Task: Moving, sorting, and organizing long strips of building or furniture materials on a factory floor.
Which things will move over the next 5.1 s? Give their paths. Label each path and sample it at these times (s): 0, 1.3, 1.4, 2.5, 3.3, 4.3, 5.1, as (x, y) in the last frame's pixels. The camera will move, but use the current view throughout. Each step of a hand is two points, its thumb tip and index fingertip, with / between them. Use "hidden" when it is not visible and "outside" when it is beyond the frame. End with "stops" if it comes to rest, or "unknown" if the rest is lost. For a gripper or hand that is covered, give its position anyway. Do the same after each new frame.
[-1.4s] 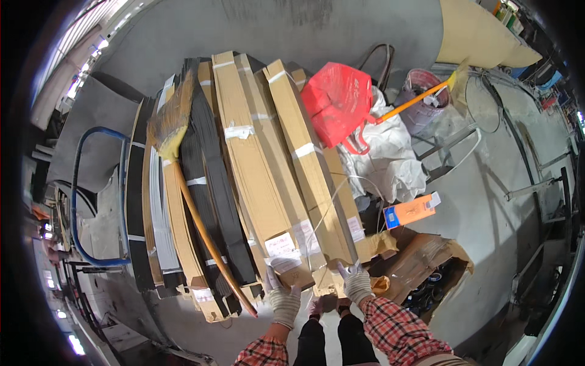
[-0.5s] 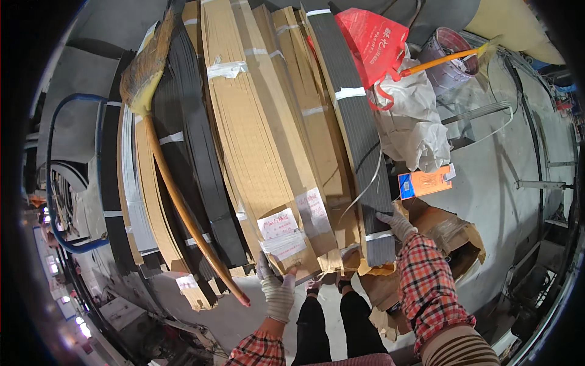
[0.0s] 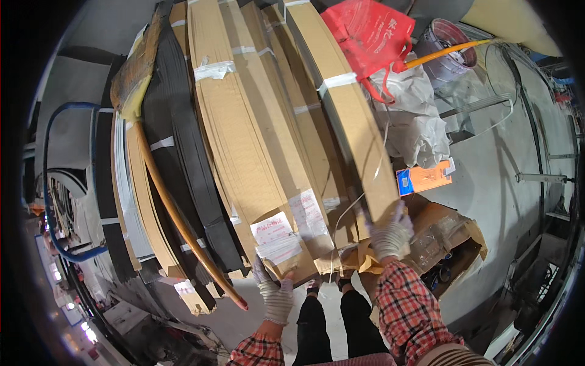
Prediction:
tan-faced black strip bundle with white ties: (352, 117) (343, 102) stops
thick tan strip bundle with paper labels and knotted tie: (230, 124) (238, 129) (235, 128) (194, 169) (96, 200) stops
white-faced black strip bundle: (125, 174) (125, 174) (125, 174) (125, 174) (137, 139) (146, 192) (112, 194)
tan and black strip bundle with pink-print label: hidden hidden hidden (112, 173) (112, 173) (133, 170) (122, 201)
left hand: (292, 276)/(262, 256) (280, 263)/(266, 249) (281, 263)/(268, 250) outside/(249, 346) (120, 288)/(108, 280) (172, 259)/(155, 248) (167, 294)/(181, 289)
right hand: (372, 228)/(406, 201) (309, 235)/(327, 212) (306, 234)/(322, 214) (269, 260)/(255, 249) (155, 230)/(171, 206) (179, 331)/(191, 304) outside/(150, 336)

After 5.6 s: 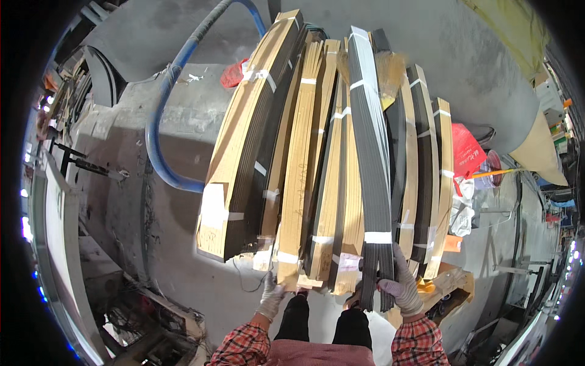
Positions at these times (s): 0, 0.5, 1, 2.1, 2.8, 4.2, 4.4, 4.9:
white-faced black strip bundle: (373, 165) (372, 166) (366, 172) (382, 269) (452, 269) (331, 125) (282, 112) (227, 106)
left hand: (275, 278)/(275, 274) (267, 261)/(274, 263) (260, 244)/(261, 240) (368, 301)/(374, 277) (424, 348)/(422, 326) (350, 123)/(338, 108) (279, 124)/(280, 113) (217, 242)/(189, 209)
right hand: (382, 284)/(392, 246) (375, 282)/(391, 243) (370, 279)/(386, 244) outside/(412, 337) (451, 337)/(463, 301) (330, 323)/(343, 281) (288, 289)/(309, 249) (210, 232)/(223, 201)

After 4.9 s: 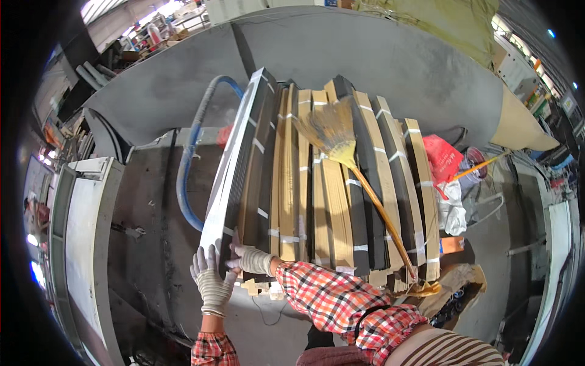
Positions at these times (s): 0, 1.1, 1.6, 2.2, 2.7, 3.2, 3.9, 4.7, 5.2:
white-faced black strip bundle: (234, 169) (249, 174) stops
straw broom with orange handle: (363, 181) (367, 185) (318, 159) (308, 171) stops
tan and black strip bundle with pink-print label: (289, 174) (308, 209) (285, 192) (291, 200) stops
thin black strip bundle with black tape: (367, 165) (367, 165) (367, 165) (367, 165) (366, 187) (375, 191) (378, 220) (356, 218) (324, 187)
left hand: (239, 269)/(216, 245) (315, 267)/(294, 239) (278, 259)/(266, 241) (356, 266)/(346, 255) (362, 271)/(356, 262) (370, 256)/(369, 259) (371, 302)/(347, 283) (316, 356)/(309, 335) (313, 246)/(313, 243)
right hand: (233, 262)/(240, 240) (392, 274)/(397, 273) (320, 258)/(328, 249) (375, 272)/(379, 271) (372, 267)/(388, 256) (376, 265)/(381, 260) (377, 263)/(372, 254) (375, 189)/(359, 184) (356, 292)/(361, 287)

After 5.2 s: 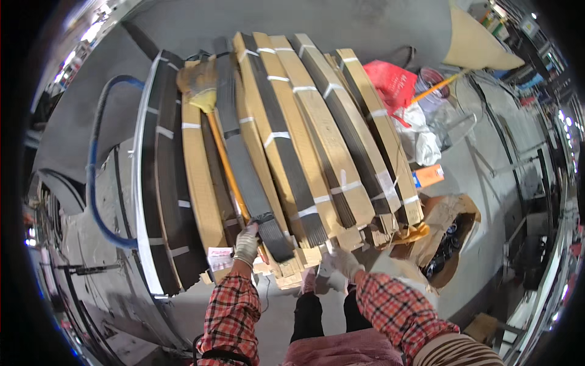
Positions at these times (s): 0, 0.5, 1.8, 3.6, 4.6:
thick black and tan strip bundle with white ties: (282, 151) (282, 151) (216, 174) (213, 168) (213, 168)
tan strip bundle with black sides and white ties: (300, 133) (300, 133) (300, 133) (373, 145) (376, 140)
wide tan strip bundle with white ties: hidden hidden (268, 151) (268, 151) (292, 174)
left hand: (251, 226)/(251, 223) (307, 260)/(296, 238) (193, 268)/(210, 245) (278, 217)/(289, 217) (309, 255)/(303, 248)
right hand: (322, 261)/(327, 254) (361, 222)/(366, 219) (323, 243)/(307, 241) (390, 240)/(385, 222) (358, 206)/(355, 192)

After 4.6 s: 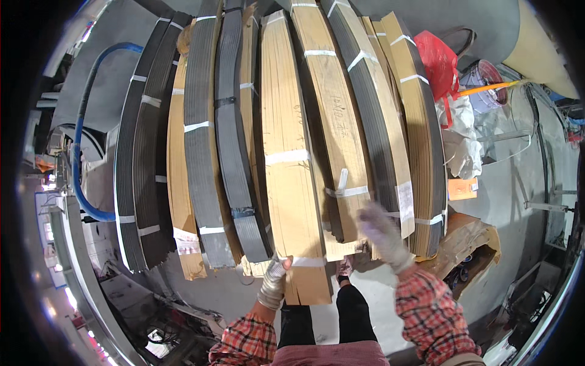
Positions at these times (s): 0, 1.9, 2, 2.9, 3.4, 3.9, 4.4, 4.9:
wide tan strip bundle with white ties: (290, 163) (278, 142) (278, 142) hidden hidden hidden hidden hidden
thick tan and black strip bundle with handwriting: (335, 119) (333, 132) (335, 135) (283, 138) (277, 133) (281, 131) (280, 114) (280, 114)
tan and black strip bundle with taped pink label: (382, 119) (382, 119) (382, 119) (382, 119) (382, 119) (382, 119) (377, 90) (312, 103)
left hand: (289, 263)/(292, 247) (352, 271)/(316, 237) (350, 280)/(315, 244) (298, 204)/(293, 177) (306, 186)/(311, 161) (295, 184)/(281, 155) (292, 185)/(281, 156) (297, 183)/(285, 156)
right hand: (364, 225)/(370, 202) (334, 243)/(364, 207) (332, 251)/(362, 216) (337, 216)/(360, 206) (319, 223)/(336, 207) (314, 133)/(334, 129) (378, 141)/(408, 111) (302, 173)/(327, 147)

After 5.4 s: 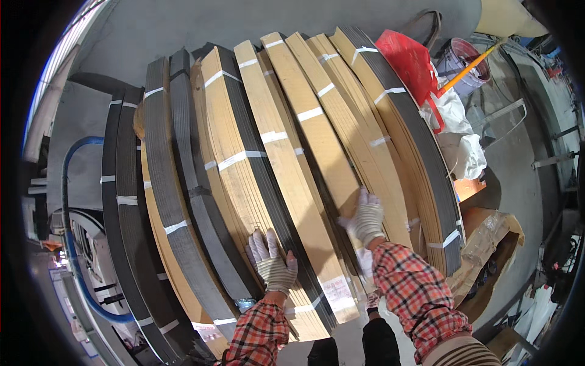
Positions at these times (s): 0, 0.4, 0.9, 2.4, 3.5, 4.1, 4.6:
tan strip bundle with black sides and white ties: (414, 151) (414, 151) (414, 151) (423, 164) (399, 176) (405, 199) (397, 197)
narrow tan strip bundle with pink label: (327, 151) (327, 157) (318, 170) stops
slim tan strip bundle with white ties: (363, 146) (363, 146) (365, 148) (359, 174) (359, 174) hidden hidden
left hand: (291, 254)/(270, 231) (294, 254)/(273, 230) (282, 257)/(263, 235) (284, 252)/(264, 232) (274, 252)/(260, 231) (272, 245)/(247, 226) (268, 245)/(245, 227)
right hand: (343, 220)/(366, 191) (342, 215)/(362, 192) (345, 199)/(361, 163) (414, 209)/(435, 181) (402, 197)/(401, 194) (411, 252)/(415, 242) (405, 244)/(413, 237)

